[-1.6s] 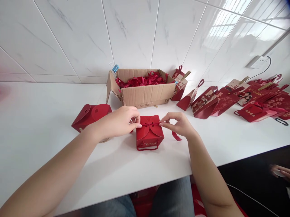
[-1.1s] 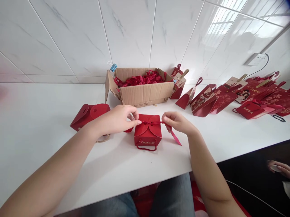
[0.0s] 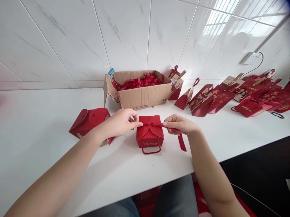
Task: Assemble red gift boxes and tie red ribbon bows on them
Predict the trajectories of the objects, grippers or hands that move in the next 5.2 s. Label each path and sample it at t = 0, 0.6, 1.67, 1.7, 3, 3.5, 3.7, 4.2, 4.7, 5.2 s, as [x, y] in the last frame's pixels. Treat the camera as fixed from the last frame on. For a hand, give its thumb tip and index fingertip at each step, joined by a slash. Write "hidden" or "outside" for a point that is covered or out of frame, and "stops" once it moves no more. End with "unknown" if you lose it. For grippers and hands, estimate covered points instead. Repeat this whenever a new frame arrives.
red gift box with red cord handle: [150, 132] [150, 136] [156, 134] [155, 134] [152, 136] stops
red satin ribbon: [151, 125] [151, 129] [159, 125] [158, 125] [153, 125] [154, 124] [155, 125] stops
left hand: [143, 123]/[134, 126] [143, 129]/[135, 131] [159, 139]/[142, 144] [159, 141]/[142, 146] [159, 114]/[156, 115] [157, 115]/[155, 114] [157, 120]/[156, 116] [156, 119]/[155, 115] [149, 126]/[144, 128] [148, 128]/[144, 129]
right hand: [162, 125]/[170, 133] [164, 122]/[162, 125] [159, 114]/[155, 113] [159, 115]/[155, 114] [153, 124]/[153, 121] [155, 122]/[153, 123] [156, 123]/[154, 123] [154, 123]/[155, 120] [155, 123]/[155, 116] [156, 127]/[154, 116]

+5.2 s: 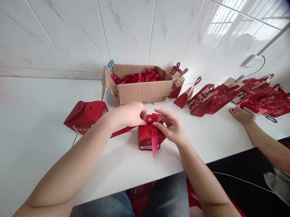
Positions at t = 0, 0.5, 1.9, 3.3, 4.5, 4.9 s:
red satin ribbon: [154, 122] [154, 123] [150, 117] [156, 118] [155, 115] [157, 115]
left hand: [147, 124]/[142, 125] [150, 123]/[145, 124] [153, 102]/[147, 102] [158, 115]/[155, 115] [154, 117]/[158, 111] [153, 119]/[154, 120]
right hand: [154, 123]/[153, 112] [154, 122]/[154, 121] [154, 122]/[160, 117] [162, 119]/[156, 117] [157, 120]/[159, 114] [159, 116]/[161, 112]

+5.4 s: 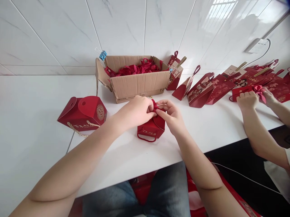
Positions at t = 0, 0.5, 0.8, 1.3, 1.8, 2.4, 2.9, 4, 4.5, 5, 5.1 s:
red gift box with red cord handle: [151, 124] [151, 124] [147, 127] stops
red satin ribbon: [155, 108] [156, 111] [153, 114] [155, 116] [155, 116] [155, 117] [152, 119] [146, 116] stops
left hand: [153, 113]/[152, 115] [150, 113]/[149, 116] [145, 115]/[144, 117] [144, 116]/[144, 118] [144, 116]/[144, 118] [144, 117]/[143, 119] [142, 118]/[143, 120] [141, 114]/[139, 114] [140, 111]/[140, 113] [136, 110]/[135, 112] [136, 111]/[136, 112]
right hand: [156, 110]/[157, 105] [162, 110]/[156, 104] [160, 114]/[155, 107] [168, 109]/[165, 104] [163, 121]/[161, 117] [160, 116]/[155, 102] [158, 119]/[149, 106] [148, 114]/[147, 109] [150, 113]/[144, 114] [151, 113]/[147, 117] [151, 113]/[147, 116]

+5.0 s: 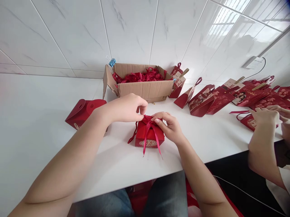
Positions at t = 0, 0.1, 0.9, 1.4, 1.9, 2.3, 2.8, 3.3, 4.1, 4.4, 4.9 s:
red satin ribbon: [149, 123] [149, 123] [149, 124] [150, 123] [150, 124] [150, 124] [151, 123] [150, 123] [154, 119] [159, 119] [158, 117]
left hand: [141, 116]/[140, 117] [142, 116]/[141, 117] [141, 117]/[144, 120] [141, 117]/[144, 119] [142, 117]/[144, 120] [142, 118]/[145, 120] [141, 117]/[145, 120] [139, 117]/[143, 119] [156, 117]/[152, 118] [158, 122]/[153, 123] [155, 118]/[151, 120]
right hand: [155, 119]/[151, 123] [155, 119]/[151, 122] [159, 124]/[153, 124] [162, 124]/[157, 120] [165, 122]/[152, 121] [166, 122]/[154, 125] [167, 121]/[155, 124] [166, 123]/[153, 123] [163, 118]/[162, 114] [164, 114]/[168, 115] [162, 124]/[163, 119]

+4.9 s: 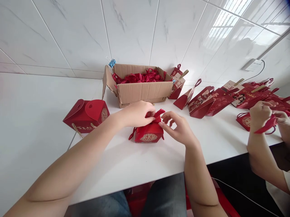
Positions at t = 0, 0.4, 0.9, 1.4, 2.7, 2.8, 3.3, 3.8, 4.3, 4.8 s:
red satin ribbon: [157, 118] [155, 116] [154, 116] [151, 115] [151, 119] [151, 118] [149, 117] [149, 118] [149, 117] [157, 121]
left hand: [154, 119]/[150, 121] [154, 117]/[148, 119] [153, 114]/[149, 117] [153, 107]/[149, 110] [143, 121]/[145, 119] [143, 122]/[147, 119] [148, 110]/[146, 112] [145, 110]/[142, 113] [144, 109]/[142, 112] [153, 121]/[153, 123]
right hand: [161, 125]/[162, 121] [165, 122]/[161, 121] [162, 127]/[160, 130] [170, 129]/[172, 134] [150, 117]/[149, 116] [153, 117]/[151, 117] [160, 118]/[152, 115] [157, 122]/[149, 119] [161, 125]/[150, 118] [161, 120]/[156, 116]

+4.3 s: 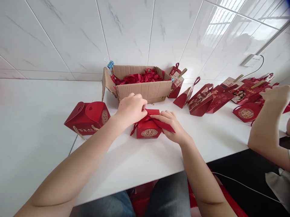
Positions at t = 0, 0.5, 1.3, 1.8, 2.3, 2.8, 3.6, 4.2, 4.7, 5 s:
red satin ribbon: [149, 117] [157, 120] [150, 116] [149, 114] [151, 117] [150, 118] [148, 122] [148, 122] [147, 118] [149, 117]
left hand: [144, 109]/[142, 113] [153, 121]/[153, 122] [146, 133]/[139, 132] [143, 128]/[136, 133] [149, 132]/[136, 135] [142, 121]/[133, 126] [141, 126]/[134, 129] [150, 113]/[146, 114] [148, 110]/[145, 112] [149, 110]/[146, 112]
right hand: [161, 124]/[150, 118] [161, 119]/[156, 116] [157, 121]/[150, 117] [160, 121]/[150, 119] [161, 120]/[150, 119] [162, 118]/[151, 118] [162, 121]/[149, 123] [162, 122]/[149, 122] [158, 122]/[149, 117] [159, 122]/[151, 115]

